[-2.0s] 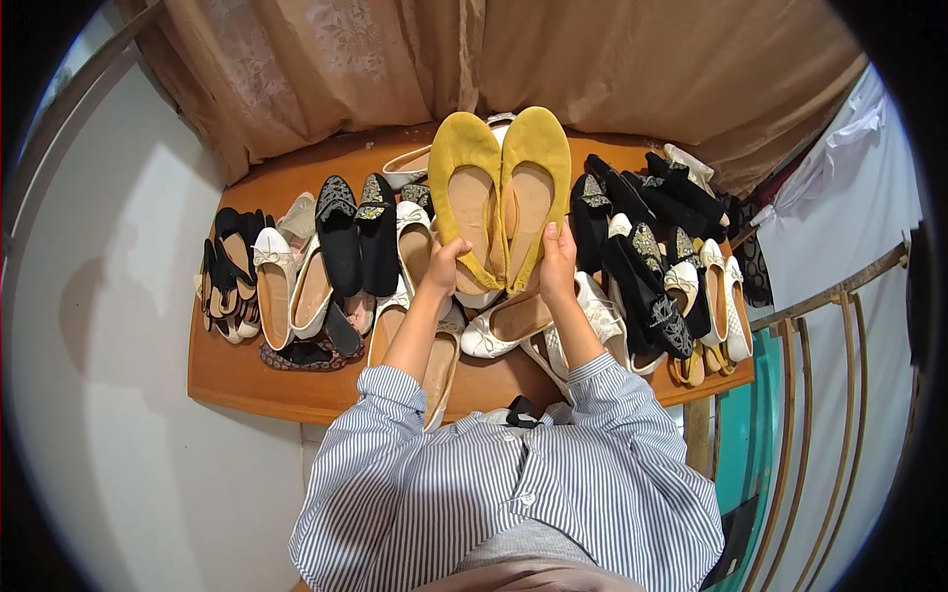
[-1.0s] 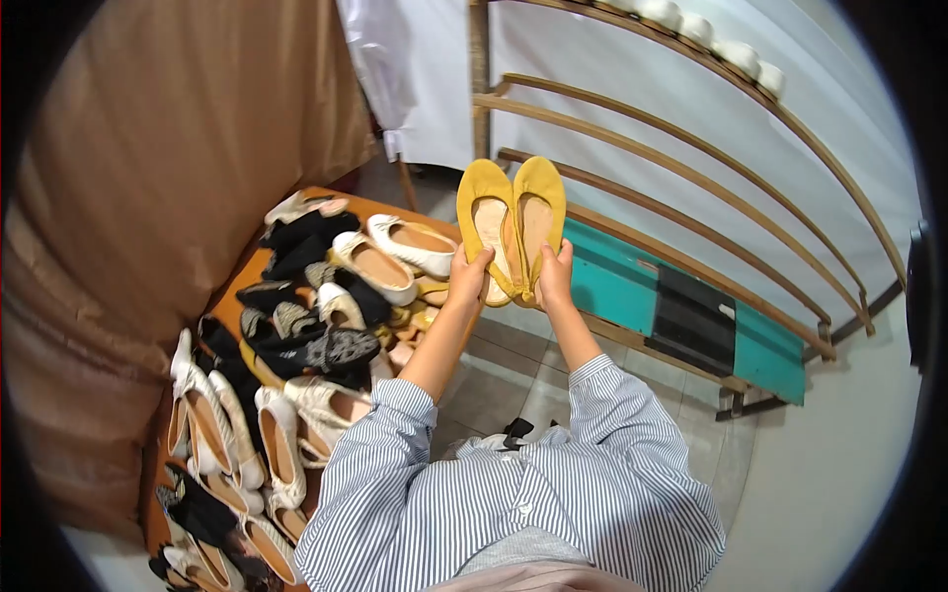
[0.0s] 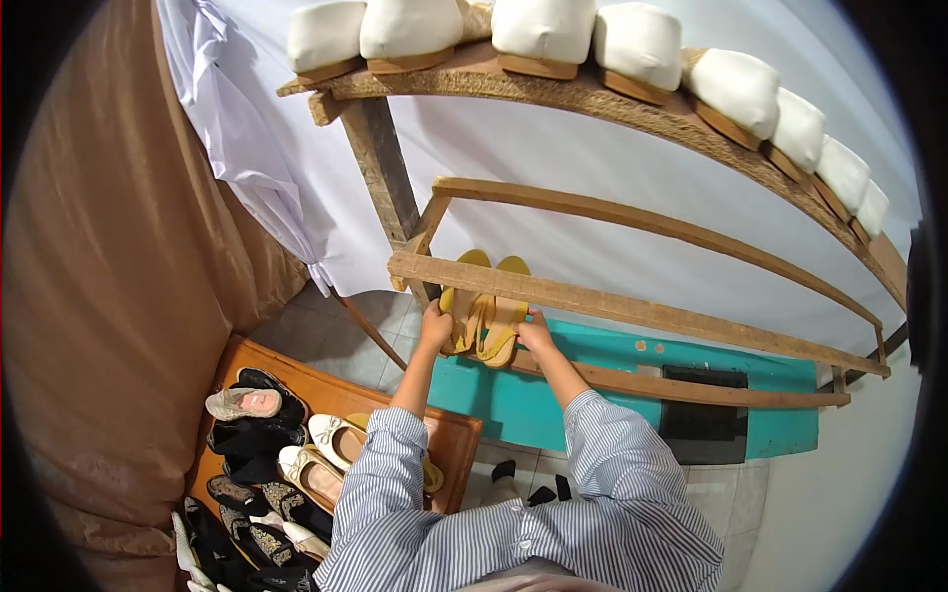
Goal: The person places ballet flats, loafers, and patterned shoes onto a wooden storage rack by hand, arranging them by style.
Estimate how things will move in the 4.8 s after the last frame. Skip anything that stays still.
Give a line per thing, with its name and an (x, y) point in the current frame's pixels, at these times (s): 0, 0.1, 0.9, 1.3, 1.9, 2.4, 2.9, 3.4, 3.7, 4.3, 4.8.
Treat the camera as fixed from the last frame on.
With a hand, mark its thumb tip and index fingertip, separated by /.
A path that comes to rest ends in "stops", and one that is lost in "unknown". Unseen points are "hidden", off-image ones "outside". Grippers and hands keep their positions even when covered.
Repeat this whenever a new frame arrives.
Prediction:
black loafer with silver pattern: (305, 585) (305, 585) (305, 585) (305, 585) (305, 585) (305, 585) outside outside outside outside outside
black loafer with silver pattern: (255, 456) (255, 456) (255, 456) (255, 456) (255, 456) (255, 456) (255, 456) (255, 456) (255, 456) (255, 456) (238, 481)
left hand: (448, 309)/(448, 299) (449, 312)/(448, 301) (462, 321)/(450, 303) (444, 392)/(429, 361) (352, 559)/(321, 544) outside outside outside outside outside outside
right hand: (511, 323)/(522, 312) (510, 325)/(520, 313) (503, 330)/(513, 309) (455, 379)/(451, 348) (345, 556)/(317, 546) (337, 591)/(327, 580) outside (297, 577)/(311, 582) outside (247, 511)/(235, 495) (242, 509)/(234, 504)

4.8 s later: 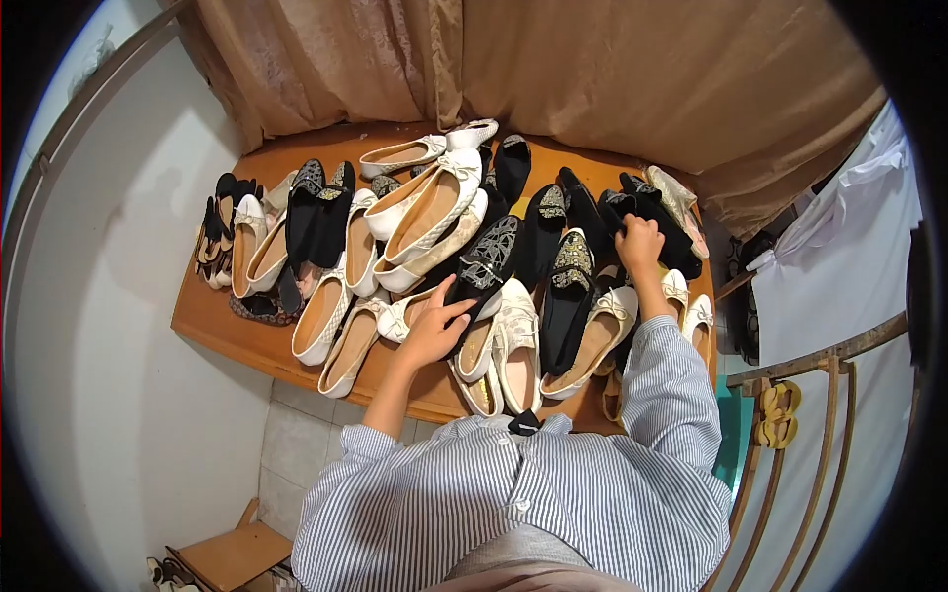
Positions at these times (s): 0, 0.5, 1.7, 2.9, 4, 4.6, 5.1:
black loafer with silver pattern: (481, 269) (482, 258) (494, 243) (457, 241) stops
black loafer with silver pattern: (630, 222) (538, 212) (525, 296) (535, 299) (513, 195) (507, 228) (508, 199)
black loafer with silver pattern: hidden (630, 227) (630, 227) (610, 173) (560, 204) (548, 204) (576, 202)
left hand: (463, 316)/(473, 302) (479, 287)/(469, 248) (486, 285)/(469, 245) (537, 240)/(528, 213) (495, 233)/(524, 228) (502, 244)/(505, 244) (496, 220)/(502, 198)
right hand: (623, 234)/(628, 226) (539, 282)/(547, 286) (530, 300)/(535, 279) (597, 234)/(598, 227) (524, 278)/(526, 254) (545, 254)/(555, 233) (569, 246)/(585, 224)

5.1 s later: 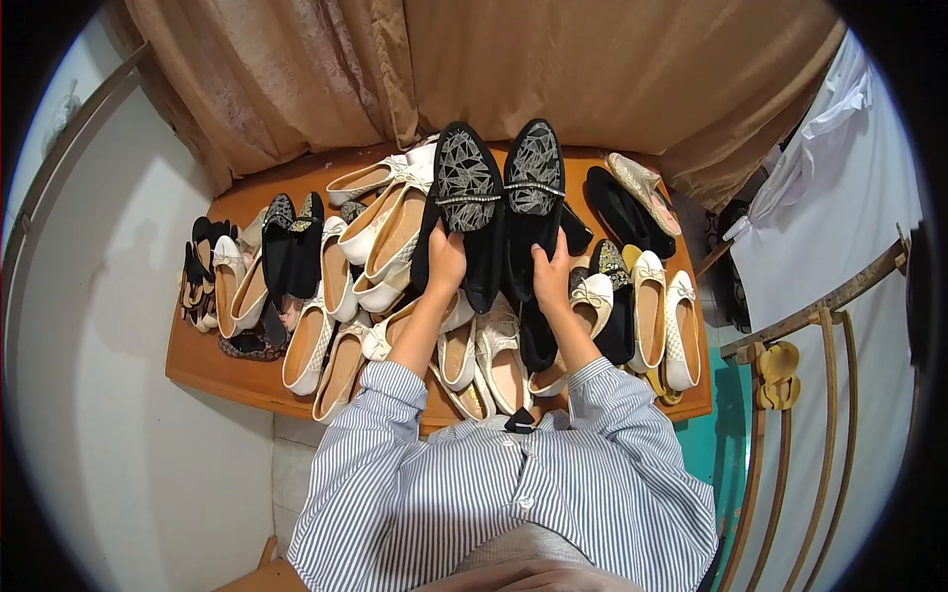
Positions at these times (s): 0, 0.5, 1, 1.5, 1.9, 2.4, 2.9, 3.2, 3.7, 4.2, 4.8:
black loafer with silver pattern: (468, 207) (474, 235) (474, 223) (463, 226) (469, 225) (471, 219) (451, 229) stops
black loafer with silver pattern: (533, 200) (559, 219) hidden hidden hidden hidden hidden hidden hidden hidden hidden
black loafer with gold embroidery: (575, 229) (560, 204) (551, 188) (557, 189) (618, 192) (612, 187) (598, 185) (597, 186) (577, 148) (568, 226) (571, 227)
black loafer with gold embroidery: (513, 223) (513, 223) (513, 223) (513, 223) (513, 223) (513, 223) (512, 216) (531, 198) (520, 146) (500, 175) (490, 181)
black loafer with gold embroidery: (538, 333) (538, 333) (538, 333) (538, 333) (538, 333) (538, 333) (538, 333) (538, 333) (538, 333) (538, 333) (558, 278)
left hand: (458, 229)/(461, 206) (468, 240)/(456, 221) (475, 250)/(462, 222) (460, 256)/(451, 232) (462, 256)/(455, 232) (470, 246)/(454, 208) (511, 247)/(498, 220) (509, 217)/(500, 204) (498, 168)/(492, 150) (487, 194)/(481, 175) (480, 205)/(473, 184)
right hand: (534, 243)/(548, 220) (560, 248)/(572, 226) (544, 217)/(539, 200) (571, 235)/(582, 212) (589, 219)/(602, 207) (581, 214)/(590, 202) (579, 226)/(581, 225) (578, 230)/(588, 219) (572, 196)/(592, 177) (574, 234)/(586, 237) (577, 269)/(581, 268)

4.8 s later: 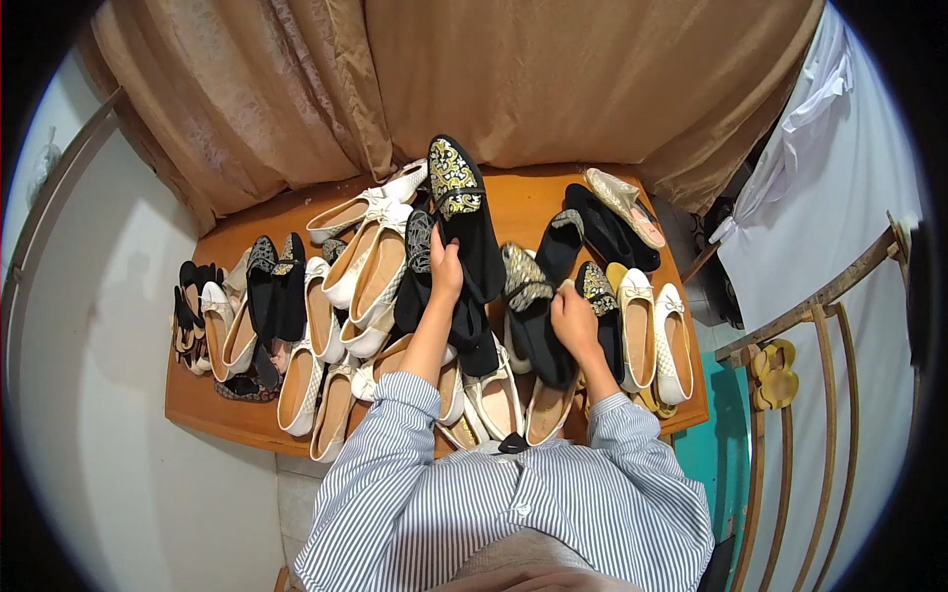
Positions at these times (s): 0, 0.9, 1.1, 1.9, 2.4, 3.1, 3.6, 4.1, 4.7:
black loafer with gold embroidery: (464, 215) (479, 212) (511, 207) (837, 361) (850, 329) (838, 326) stops
black loafer with gold embroidery: (536, 314) (537, 209) (570, 216) (838, 397) (850, 361) stops
left hand: (456, 240)/(447, 218) (464, 236)/(448, 210) (492, 237)/(478, 208) (828, 362)/(833, 328) (847, 314)/(848, 317) (824, 359)/(847, 335) (653, 278)/(670, 253) (408, 292)/(408, 270) (460, 343)/(471, 315)
right hand: (558, 297)/(562, 295) (556, 215)/(570, 196) (584, 226)/(601, 209) (839, 407)/(851, 401) (860, 366)/(861, 373) (863, 353)/(864, 359) (676, 240)/(667, 230) (411, 284)/(414, 260) (471, 257)/(464, 246)

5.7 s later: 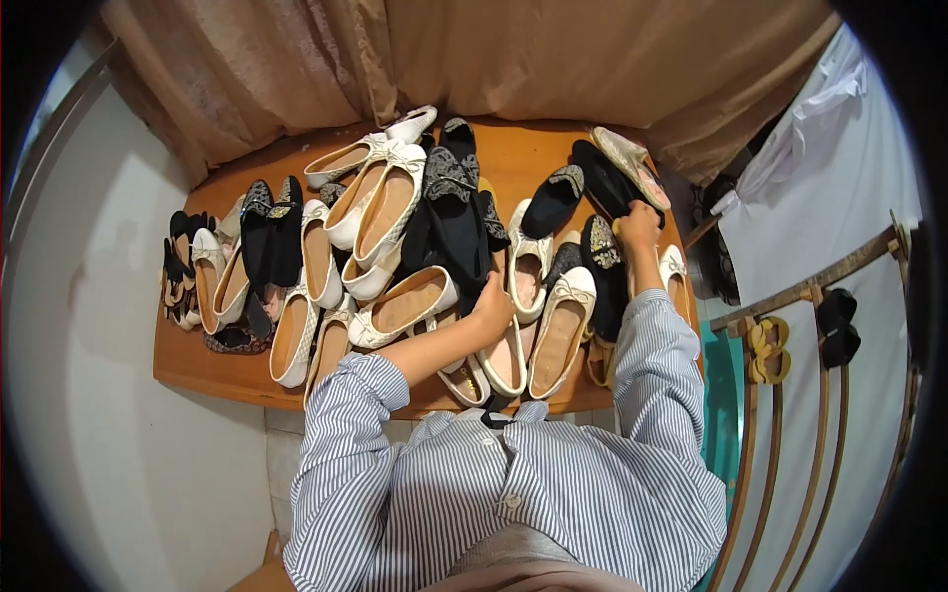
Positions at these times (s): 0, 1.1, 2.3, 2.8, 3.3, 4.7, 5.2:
beige slip-on with pink insole: (631, 166) (624, 163) (492, 158) (512, 156) (514, 146) (294, 226) (244, 224)
white quilted ballet flat: (231, 284) (231, 284) (231, 284) (231, 284) (231, 284) (230, 270) (247, 295)
left hand: (495, 323)/(492, 308) (542, 269)/(531, 250) (508, 182)/(500, 175) (514, 194)/(510, 176) (513, 184)/(501, 162) (239, 284)/(222, 280) (242, 265)/(251, 263)
right hand: (627, 219)/(632, 204) (624, 192)/(643, 186) (514, 204)/(530, 186) (525, 189)/(536, 171) (519, 182)/(528, 168) (338, 236)/(339, 222) (299, 235)/(307, 219)

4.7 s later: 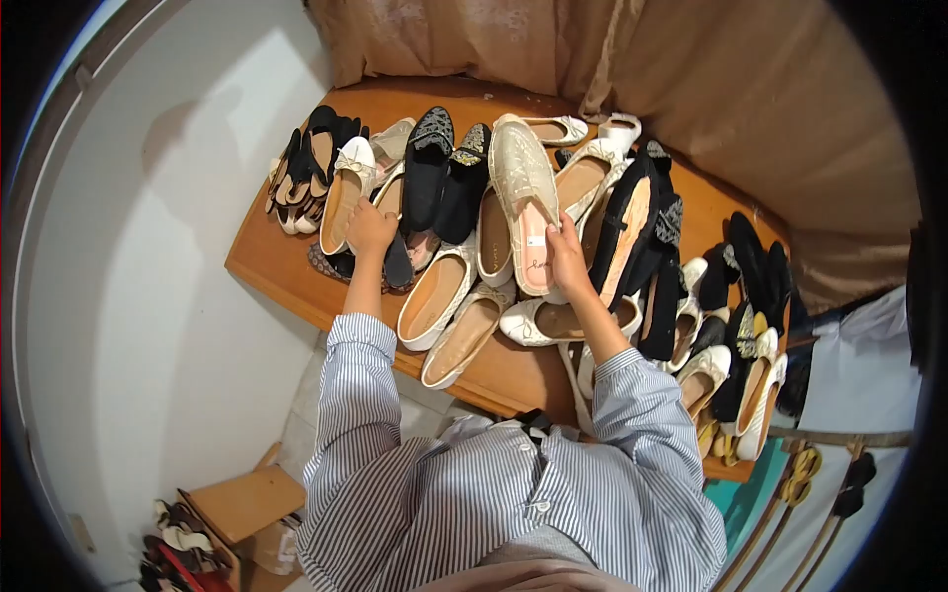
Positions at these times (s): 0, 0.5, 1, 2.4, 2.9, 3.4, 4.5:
beige slip-on with pink insole: (526, 200) (478, 172) (410, 167) (465, 177) stops
white quilted ballet flat: (390, 200) (408, 239) (385, 233) (385, 233) (424, 217) (441, 192) (425, 188)
black loafer with silver pattern: (425, 167) (425, 167) (425, 167) (425, 167) (445, 148) (450, 138) (440, 152)
black loafer with gold embroidery: (464, 181) (464, 181) (464, 181) (464, 181) (477, 155) (479, 142) (458, 144)
left hand: (386, 215)/(366, 202) (400, 198)/(407, 198) (353, 173)/(356, 157) (407, 208)/(405, 175) (396, 228)/(407, 202) (389, 228)/(397, 208) (381, 201)/(382, 197)
right hand: (548, 224)/(546, 207) (508, 204)/(515, 188) (444, 192)/(450, 179) (412, 215)/(409, 185) (428, 233)/(446, 216) (458, 191)/(467, 183) (321, 317)/(313, 305)

